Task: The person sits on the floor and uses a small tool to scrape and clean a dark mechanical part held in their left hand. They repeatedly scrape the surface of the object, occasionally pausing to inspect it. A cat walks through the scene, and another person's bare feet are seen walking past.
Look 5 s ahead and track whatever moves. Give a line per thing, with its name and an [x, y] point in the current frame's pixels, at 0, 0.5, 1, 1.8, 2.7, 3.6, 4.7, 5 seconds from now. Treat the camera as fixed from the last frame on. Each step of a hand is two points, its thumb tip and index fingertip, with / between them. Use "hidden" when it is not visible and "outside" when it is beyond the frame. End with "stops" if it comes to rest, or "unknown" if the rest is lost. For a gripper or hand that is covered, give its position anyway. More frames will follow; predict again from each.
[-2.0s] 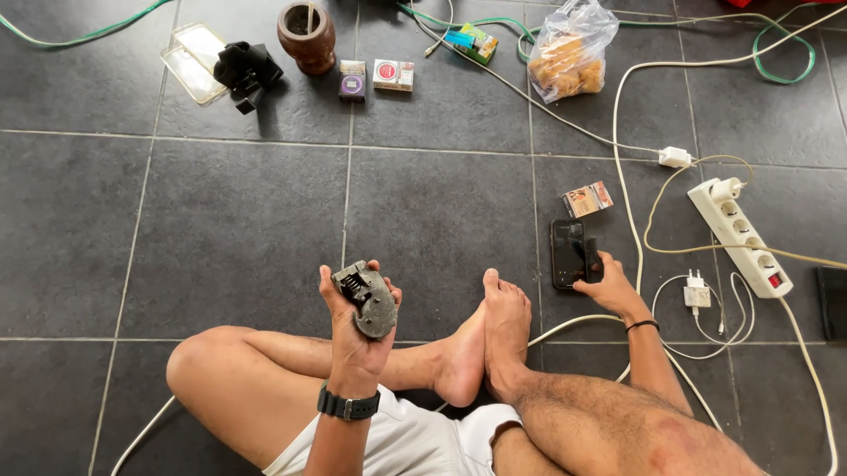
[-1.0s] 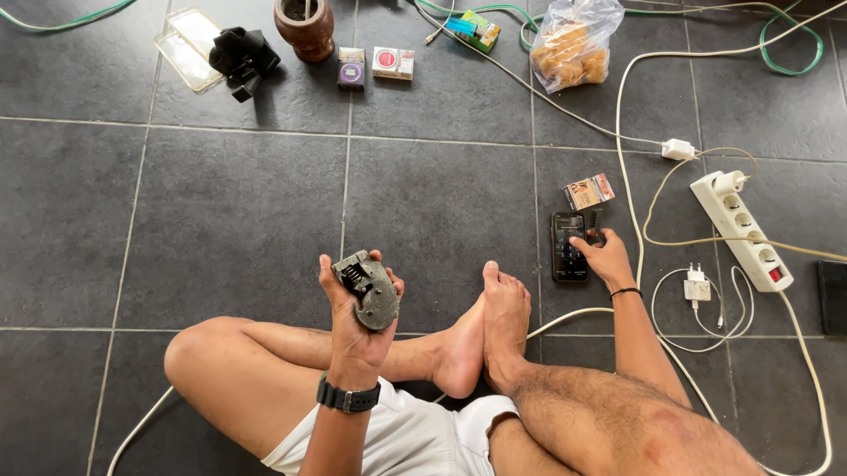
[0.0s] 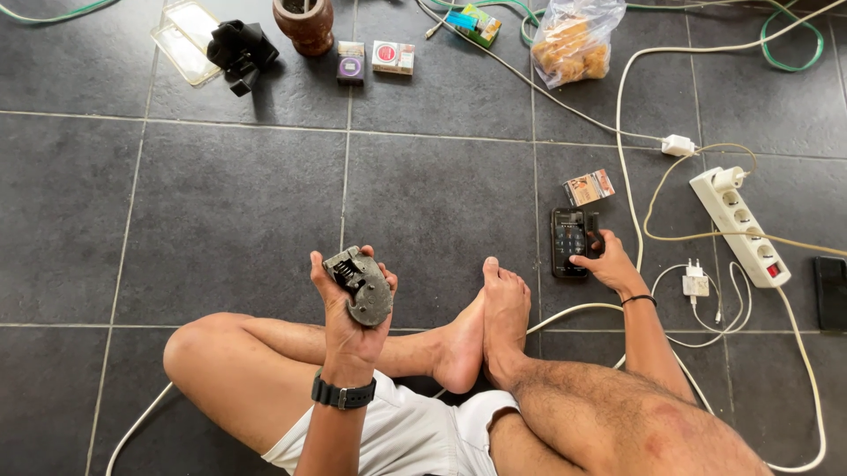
right hand: [573, 258]/[591, 237] [577, 226]/[588, 233] [575, 229]/[582, 235] [571, 231]/[583, 233] stops

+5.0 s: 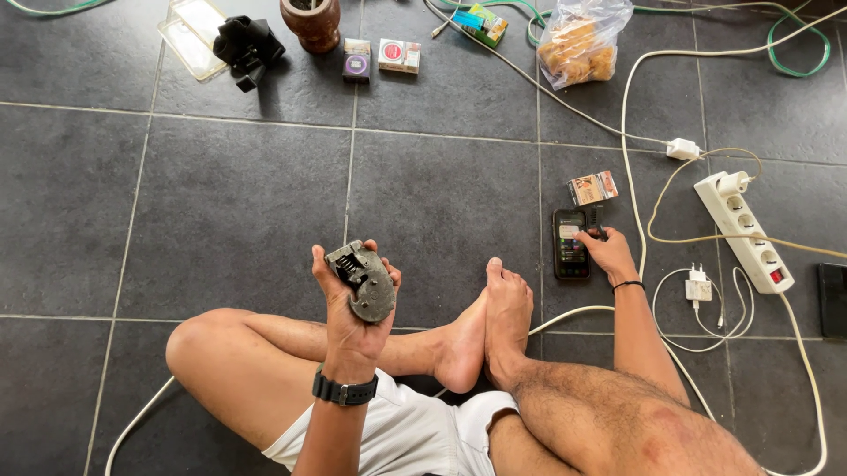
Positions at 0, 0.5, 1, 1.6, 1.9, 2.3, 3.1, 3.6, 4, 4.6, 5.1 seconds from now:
dark gray metal mechanical part with spring: [363, 280] [380, 270] [407, 270] [406, 284] [406, 278] [399, 271] [406, 282] [402, 280] [386, 290] [383, 290] [401, 288]
small black cleaning brush: [600, 234] [555, 213] [470, 246] [452, 284] [459, 250] [451, 251] [442, 287] [448, 267] [545, 220] [610, 251] [543, 259]
left hand: [313, 248]/[358, 245] [341, 236]/[378, 240] [373, 229]/[407, 239] [372, 238]/[415, 247] [374, 243]/[414, 251] [363, 241]/[409, 247] [372, 241]/[410, 250] [372, 246]/[411, 253] [349, 253]/[386, 259] [345, 254]/[378, 261] [367, 249]/[400, 257]
right hand: [572, 233]/[586, 236] [563, 201]/[549, 225] [430, 273]/[454, 250] [418, 295]/[443, 273] [426, 284]/[450, 274] [422, 280]/[445, 261] [417, 297]/[436, 275] [424, 289]/[443, 271] [529, 212]/[535, 223] [580, 255]/[606, 257] [530, 256]/[532, 266]

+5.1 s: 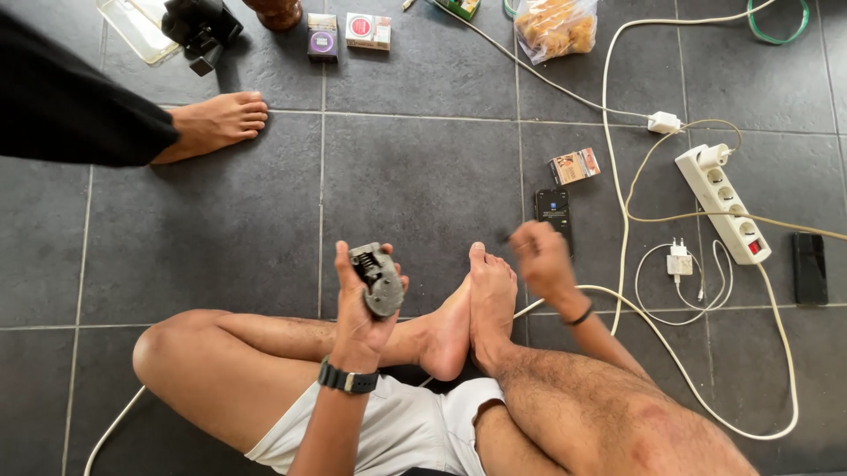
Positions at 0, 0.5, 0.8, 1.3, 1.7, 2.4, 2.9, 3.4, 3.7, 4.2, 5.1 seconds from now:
dark gray metal mechanical part with spring: [377, 279] [391, 281] [385, 290] [375, 274] [380, 278] [367, 291] [366, 287] [365, 288] [363, 287] [366, 286] [397, 268]
small black cleaning brush: [523, 242] [439, 270] [422, 289] [421, 261] [423, 278] [598, 239] [589, 235] [582, 224] [583, 218] [587, 213] [443, 230]
left hand: [339, 241]/[375, 247] [364, 248]/[399, 259] [356, 242]/[398, 252] [346, 242]/[380, 251] [349, 245]/[385, 253] [332, 254]/[364, 259] [331, 251]/[364, 257] [329, 251]/[362, 256] [327, 252]/[360, 257] [329, 253]/[362, 255] [373, 237]/[398, 239]
right hand: [509, 239]/[511, 249] [423, 301]/[426, 290] [402, 299]/[420, 278] [400, 293]/[419, 274] [402, 299]/[423, 280] [574, 253]/[593, 242] [560, 246]/[585, 242] [560, 231]/[580, 227] [554, 226]/[580, 222] [560, 210]/[581, 217] [404, 254]/[428, 257]

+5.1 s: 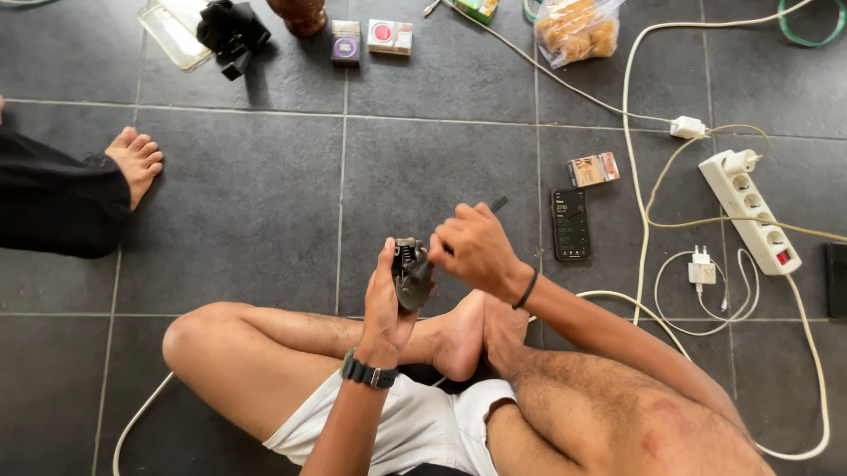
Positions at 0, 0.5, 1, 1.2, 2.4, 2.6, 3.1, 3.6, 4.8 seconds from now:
dark gray metal mechanical part with spring: [412, 274] [391, 287] [378, 288] [378, 291] [398, 262] [370, 260] [339, 262] [321, 265] [378, 286]
small black cleaning brush: [458, 237] [474, 235] [604, 239] [608, 233] [461, 226] [441, 220] [413, 210] [393, 193] [440, 223]
left hand: [389, 243]/[413, 245] [364, 252]/[390, 254] [348, 259]/[376, 260] [347, 258]/[375, 259] [378, 238]/[388, 238] [349, 232]/[366, 228] [315, 233]/[346, 230] [297, 236]/[321, 234] [368, 253]/[390, 256]
right hand: [419, 260]/[443, 264] [470, 232]/[474, 234] [581, 257]/[602, 248] [580, 245]/[602, 240] [426, 236]/[450, 226] [407, 232]/[434, 225] [373, 232]/[400, 214] [357, 235]/[389, 212] [415, 267]/[427, 236]

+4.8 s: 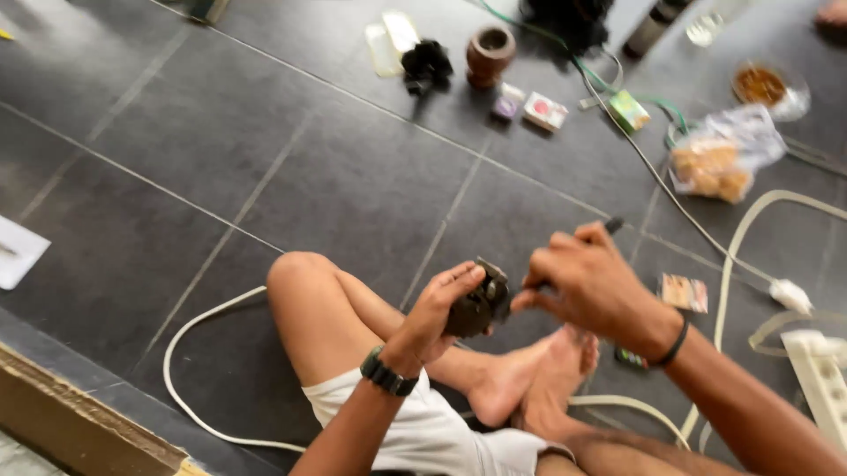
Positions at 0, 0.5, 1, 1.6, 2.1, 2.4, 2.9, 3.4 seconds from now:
small black cleaning brush: [556, 271] [550, 294] [547, 304] [545, 292] [548, 280] [541, 287] [559, 255] [556, 262]
left hand: [485, 268]/[497, 279] [480, 278]/[492, 283] [484, 278]/[498, 287] [473, 270]/[488, 274] [464, 266]/[480, 266] [465, 266]/[482, 267] [458, 261]/[485, 261] [470, 264]/[497, 254]
right hand: [516, 297]/[538, 277] [508, 309]/[532, 298] [512, 309]/[534, 299] [505, 299]/[527, 291] [501, 287]/[525, 282] [499, 297]/[521, 290] [524, 253]/[549, 267] [523, 245]/[547, 277]

